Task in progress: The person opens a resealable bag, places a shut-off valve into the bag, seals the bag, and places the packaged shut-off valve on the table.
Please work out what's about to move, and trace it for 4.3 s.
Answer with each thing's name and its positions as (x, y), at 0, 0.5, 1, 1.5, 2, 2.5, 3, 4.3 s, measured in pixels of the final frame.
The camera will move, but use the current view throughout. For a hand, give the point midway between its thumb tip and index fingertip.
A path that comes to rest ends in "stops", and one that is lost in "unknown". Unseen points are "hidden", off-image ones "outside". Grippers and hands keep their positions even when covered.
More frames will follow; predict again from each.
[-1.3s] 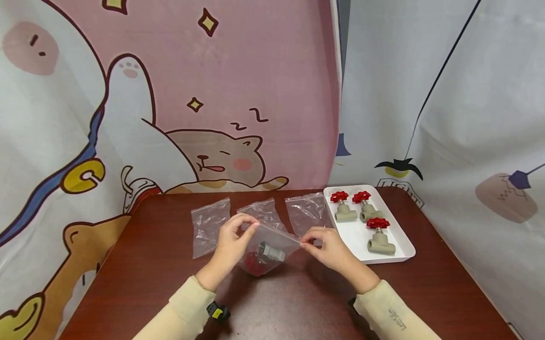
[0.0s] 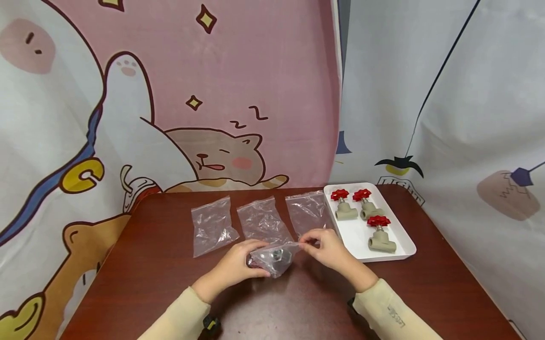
clear zip bag containing grey valve: (272, 260) (274, 258) (274, 260) (244, 243) (214, 226) (182, 221) (167, 222) (164, 229)
left hand: (275, 259) (269, 252) (265, 244) (234, 231) (199, 218) (169, 217) (156, 220) (150, 230)
right hand: (305, 245) (313, 247) (317, 251) (373, 225) (416, 233) (417, 238) stops

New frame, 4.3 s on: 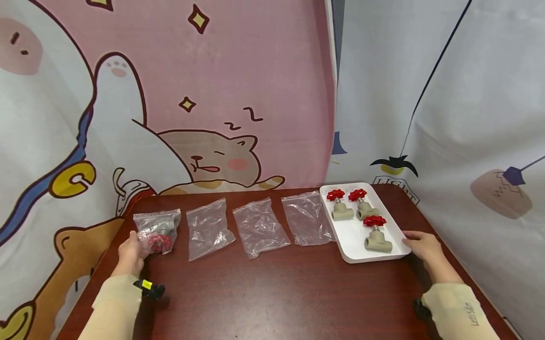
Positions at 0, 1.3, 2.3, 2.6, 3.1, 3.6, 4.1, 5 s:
clear zip bag with red seal line: (209, 230) (209, 230) (210, 230) (210, 232) (206, 228) (206, 224) (211, 221) (240, 234)
left hand: (144, 233) (168, 214) (200, 229) (198, 228) (198, 221) (203, 210) (209, 205) (239, 220)
right hand: (413, 237) (413, 238) (413, 238) (413, 237) (413, 237) (413, 237) (412, 237) (327, 222)

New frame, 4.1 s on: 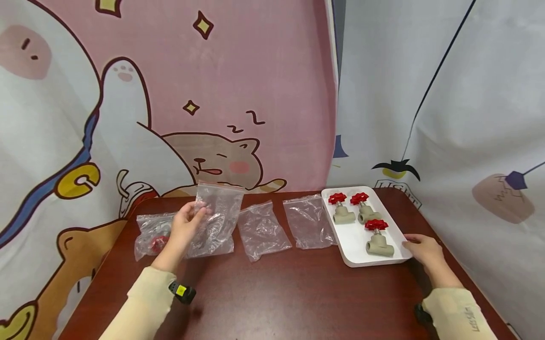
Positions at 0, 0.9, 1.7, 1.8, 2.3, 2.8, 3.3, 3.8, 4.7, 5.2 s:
clear zip bag with red seal line: (213, 222) (242, 234) (253, 246) (254, 247) (258, 248) (257, 250) (255, 256) (253, 255) (258, 254) (259, 255)
left hand: (211, 207) (240, 222) (253, 234) (253, 233) (253, 225) (258, 232) (267, 237) (267, 242) (267, 241) (263, 225)
right hand: (414, 240) (328, 225) (289, 230) (289, 232) (288, 237) (287, 240) (281, 246) (279, 246) (286, 238) (284, 240)

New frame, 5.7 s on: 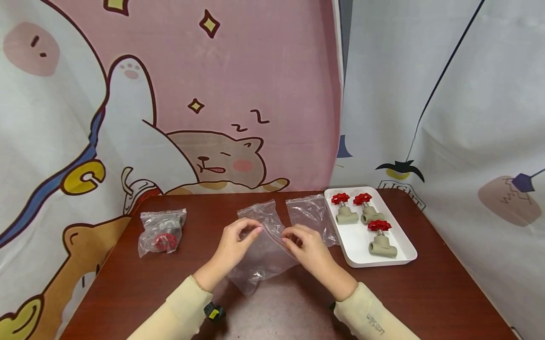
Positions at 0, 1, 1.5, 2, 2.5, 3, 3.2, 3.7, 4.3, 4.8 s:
clear zip bag with red seal line: (259, 258) (245, 250) (252, 250) stops
right hand: (288, 237) (276, 248) (282, 243) (319, 224) (367, 223) (391, 230) (392, 231) (390, 234) (385, 235) (385, 229)

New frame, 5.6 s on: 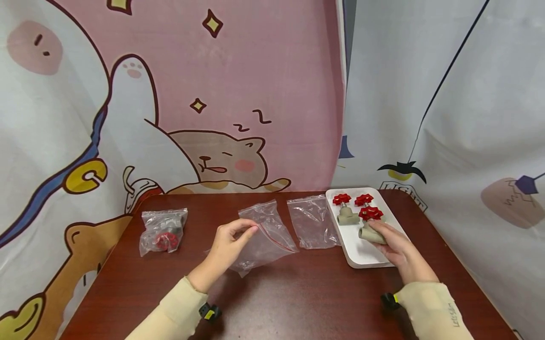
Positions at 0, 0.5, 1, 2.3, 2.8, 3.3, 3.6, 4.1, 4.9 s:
beige shut-off valve with red handwheel: (372, 227) (364, 224) (361, 221) (314, 222) (301, 221) (293, 226) (290, 232) (290, 241) (286, 239)
left hand: (263, 229) (263, 229) (262, 228) (269, 221) (271, 220) (272, 219) (269, 217) (273, 223) (278, 226)
right hand: (377, 221) (370, 223) (372, 220) (326, 224) (312, 227) (302, 236) (299, 242) (297, 244) (297, 235)

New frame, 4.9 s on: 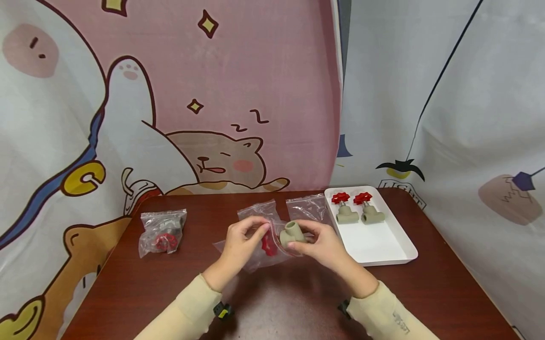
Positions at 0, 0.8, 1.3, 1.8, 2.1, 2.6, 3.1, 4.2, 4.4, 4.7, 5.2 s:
beige shut-off valve with red handwheel: (284, 239) (281, 242) (275, 249) (272, 246) (272, 245) (268, 248) (263, 253) (262, 260) stops
left hand: (275, 226) (277, 226) (278, 228) (272, 225) (270, 224) (265, 221) (261, 220) (263, 227) (265, 227) (267, 228) (272, 229)
right hand: (295, 235) (289, 239) (284, 244) (283, 250) (286, 248) (295, 250) (299, 244) (295, 243) (297, 242) (294, 236) (277, 232)

